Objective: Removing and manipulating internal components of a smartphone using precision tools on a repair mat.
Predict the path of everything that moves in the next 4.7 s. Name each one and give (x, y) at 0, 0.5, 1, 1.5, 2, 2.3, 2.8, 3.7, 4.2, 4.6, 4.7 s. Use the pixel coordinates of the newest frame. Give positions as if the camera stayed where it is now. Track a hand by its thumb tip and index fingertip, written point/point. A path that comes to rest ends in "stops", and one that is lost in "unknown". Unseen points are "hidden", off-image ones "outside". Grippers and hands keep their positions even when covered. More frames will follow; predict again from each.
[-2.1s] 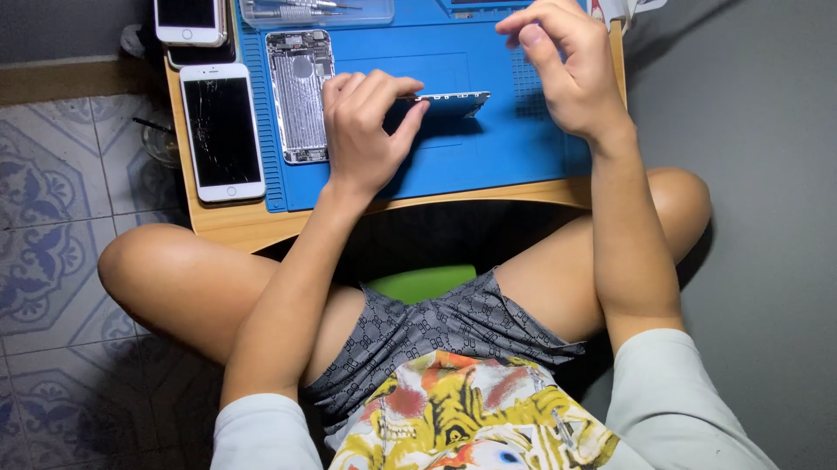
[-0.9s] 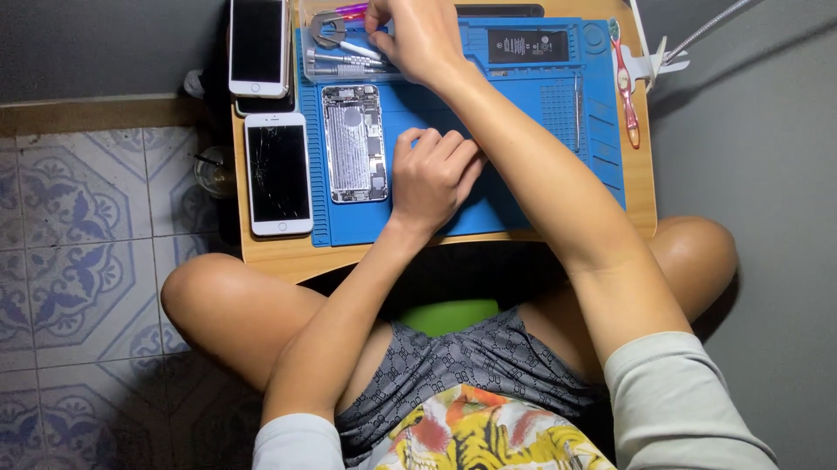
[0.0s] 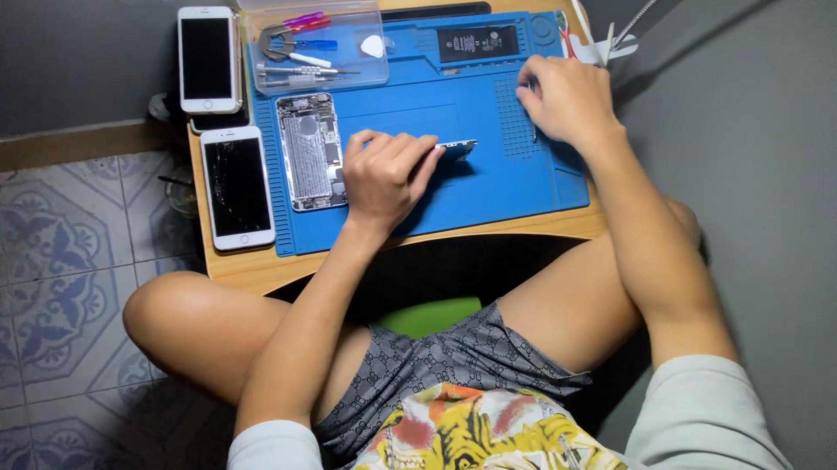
metal tweezers: (527, 116) (530, 123) (516, 136) (521, 130) (521, 128) (491, 113) (563, 87) (518, 89) (531, 72) (532, 59) (532, 55)
right hand: (526, 89)/(529, 80) (530, 104)/(523, 100) (515, 125)/(509, 121) (516, 116)/(518, 116) (517, 100)/(508, 98) (529, 89)/(508, 79) (531, 64)/(549, 80) (501, 95)/(510, 90) (518, 65)/(519, 60) (517, 52)/(518, 52) (517, 50)/(517, 51)

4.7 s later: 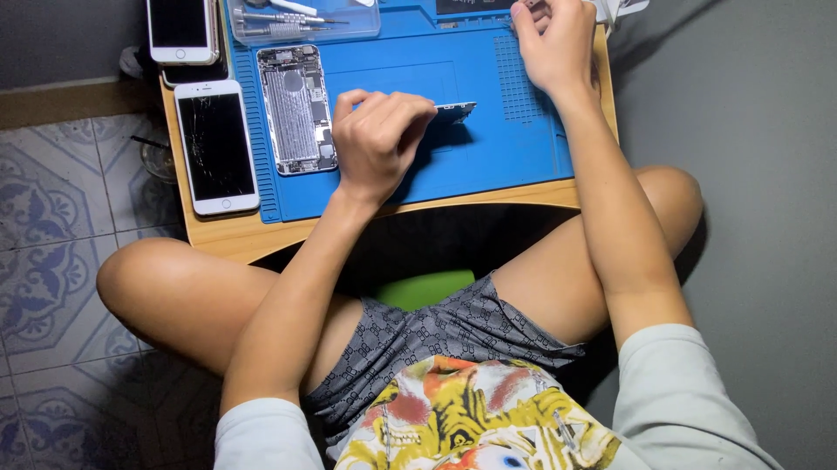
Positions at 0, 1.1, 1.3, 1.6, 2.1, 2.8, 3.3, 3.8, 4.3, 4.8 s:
metal tweezers: (538, 8) (535, 9) (534, 10) (534, 26) (519, 60) (512, 82) (536, 65) (525, 78) stops
right hand: (520, 4)/(520, 5) (515, 2)/(519, 5) (516, 4)/(520, 9) (515, 34)/(511, 34) (500, 75)/(498, 73) (488, 77)/(487, 68) (509, 67)/(506, 65) (500, 81)/(496, 78) stops

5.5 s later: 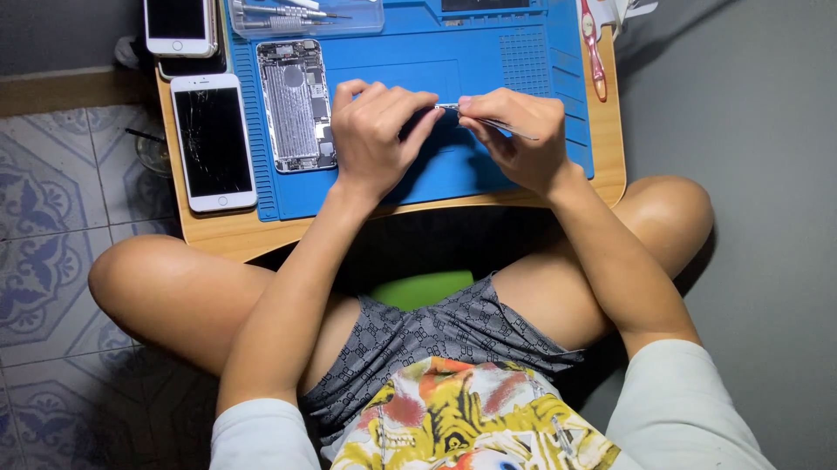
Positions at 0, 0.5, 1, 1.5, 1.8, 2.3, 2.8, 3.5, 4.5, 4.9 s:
metal tweezers: (504, 127) (497, 132) (494, 135) (500, 131) (499, 132) (503, 119) (526, 88) (571, 52) hidden hidden
right hand: (458, 118)/(463, 109) (457, 118)/(460, 114) (457, 120)/(458, 116) (458, 119)/(461, 115) (457, 120)/(460, 116) (460, 114)/(463, 107) (488, 89)/(489, 81) (545, 35)/(553, 45) (528, 69)/(532, 28) (529, 72)/(530, 30)

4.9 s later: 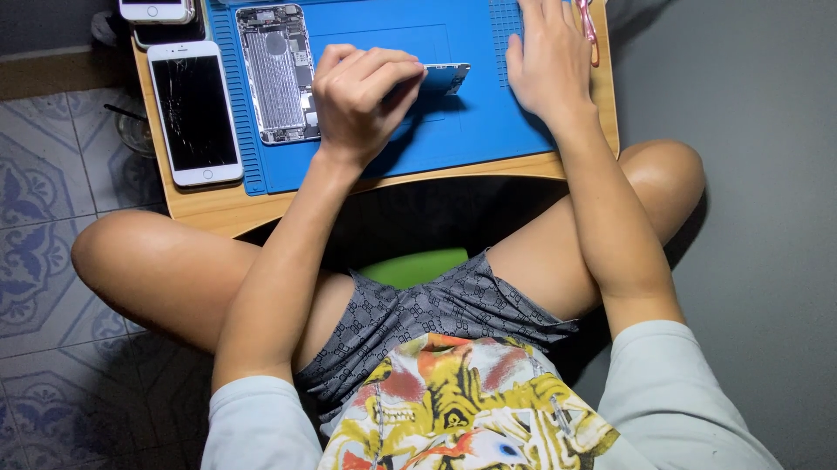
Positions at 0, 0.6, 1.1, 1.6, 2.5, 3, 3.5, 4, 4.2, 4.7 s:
right hand: (520, 35)/outside (521, 35)/outside (520, 33)/outside (519, 33)/outside (519, 33)/outside (518, 33)/outside (518, 32)/outside (517, 32)/outside (518, 32)/outside outside

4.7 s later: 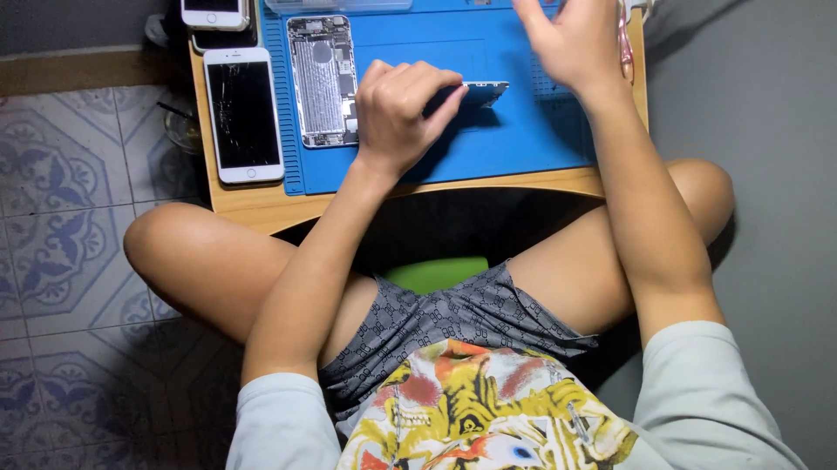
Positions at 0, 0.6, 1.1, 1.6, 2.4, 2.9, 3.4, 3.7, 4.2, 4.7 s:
blue-handled screwdriver: hidden outside outside (523, 40) (514, 37) stops
right hand: outside/(538, 4) outside outside (522, 36)/(532, 10) (509, 61)/(525, 5) (508, 60)/(522, 9) (507, 62)/(518, 11) (507, 60)/(518, 11) (508, 58)/(525, 9) (510, 57)/(525, 8)

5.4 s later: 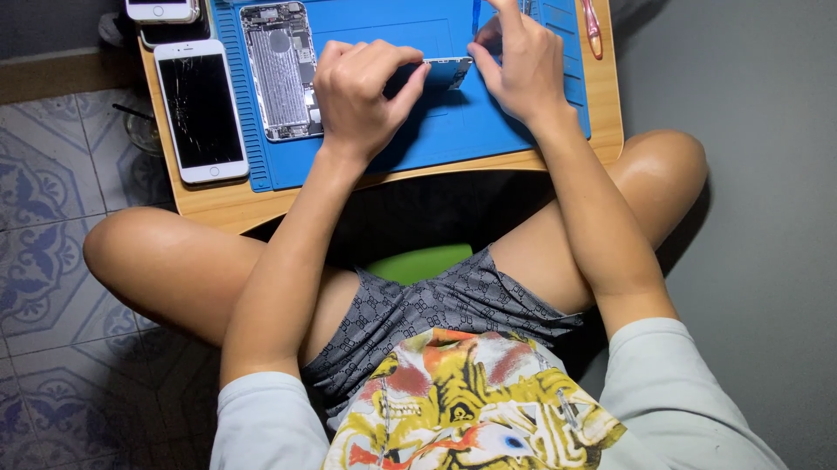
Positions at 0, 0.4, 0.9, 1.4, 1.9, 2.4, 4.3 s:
blue-handled screwdriver: (476, 20) (478, 15) (468, 5) (455, 16) (452, 20) (450, 22) (439, 28)
right hand: (475, 40)/outside (477, 35)/outside (448, 40)/outside (439, 49)/outside (439, 49)/outside (439, 49)/outside (423, 20)/(438, 4)

